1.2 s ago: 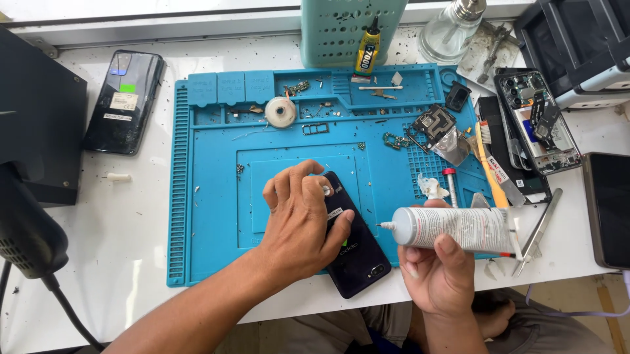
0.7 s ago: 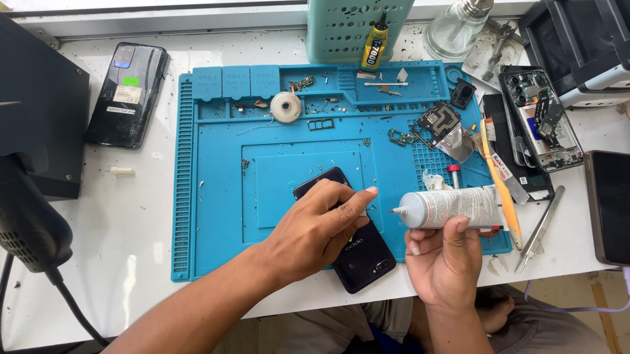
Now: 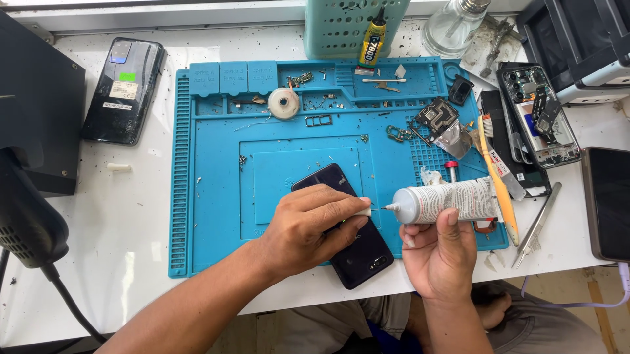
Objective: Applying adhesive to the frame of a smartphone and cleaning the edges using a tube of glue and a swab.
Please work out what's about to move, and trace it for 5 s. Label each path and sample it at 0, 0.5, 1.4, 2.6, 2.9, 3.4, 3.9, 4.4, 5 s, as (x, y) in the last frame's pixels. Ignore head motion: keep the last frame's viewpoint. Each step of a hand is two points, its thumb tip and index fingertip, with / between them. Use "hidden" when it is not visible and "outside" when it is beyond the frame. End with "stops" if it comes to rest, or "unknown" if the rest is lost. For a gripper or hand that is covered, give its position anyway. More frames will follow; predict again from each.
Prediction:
small white glue cap: (363, 211) (363, 210) (362, 210) hidden hidden (367, 218) (361, 217) (358, 226) (373, 219)
left hand: (366, 219)/(368, 204) (366, 218)/(369, 201) (365, 218)/(368, 201) (369, 219)/(371, 212) (368, 221)/(371, 215) (371, 224)/(371, 213) (364, 222)/(364, 212) (367, 227)/(362, 220) (369, 229)/(368, 218)
right hand: (452, 212)/(437, 194) (450, 211)/(434, 195) (448, 210)/(431, 195) (446, 213)/(443, 190) (447, 212)/(437, 193) (448, 212)/(437, 193) (439, 216)/(441, 184) (426, 222)/(431, 197) (430, 225)/(435, 196)

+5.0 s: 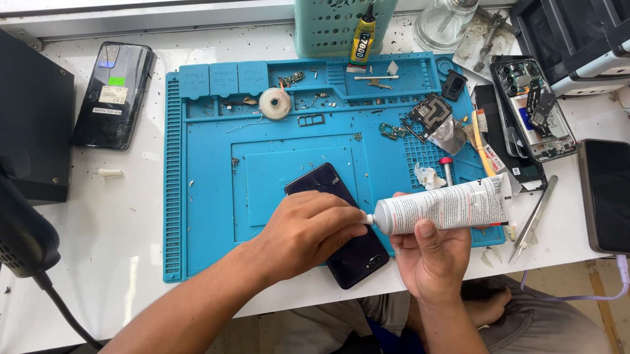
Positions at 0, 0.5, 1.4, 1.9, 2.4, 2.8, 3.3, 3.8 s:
large white glue tube: (440, 207) (440, 208) (438, 208) (433, 142) (403, 82) (398, 84) stops
small white glue cap: (365, 219) (365, 217) (369, 221) (358, 150) (348, 87) (337, 88) (342, 93) (342, 93)
left hand: (361, 229)/(361, 218) (363, 229)/(362, 215) (362, 231)/(369, 223) (356, 158)/(354, 153) (356, 89)/(353, 87) (339, 94)/(334, 85) (325, 168)/(297, 164) (328, 191)/(293, 183)
right hand: (423, 223)/(429, 194) (421, 224)/(427, 193) (422, 225)/(423, 196) (428, 229)/(426, 202) (415, 235)/(417, 211) (407, 239)/(409, 224) (386, 278)/(412, 246) (332, 302)/(384, 221)

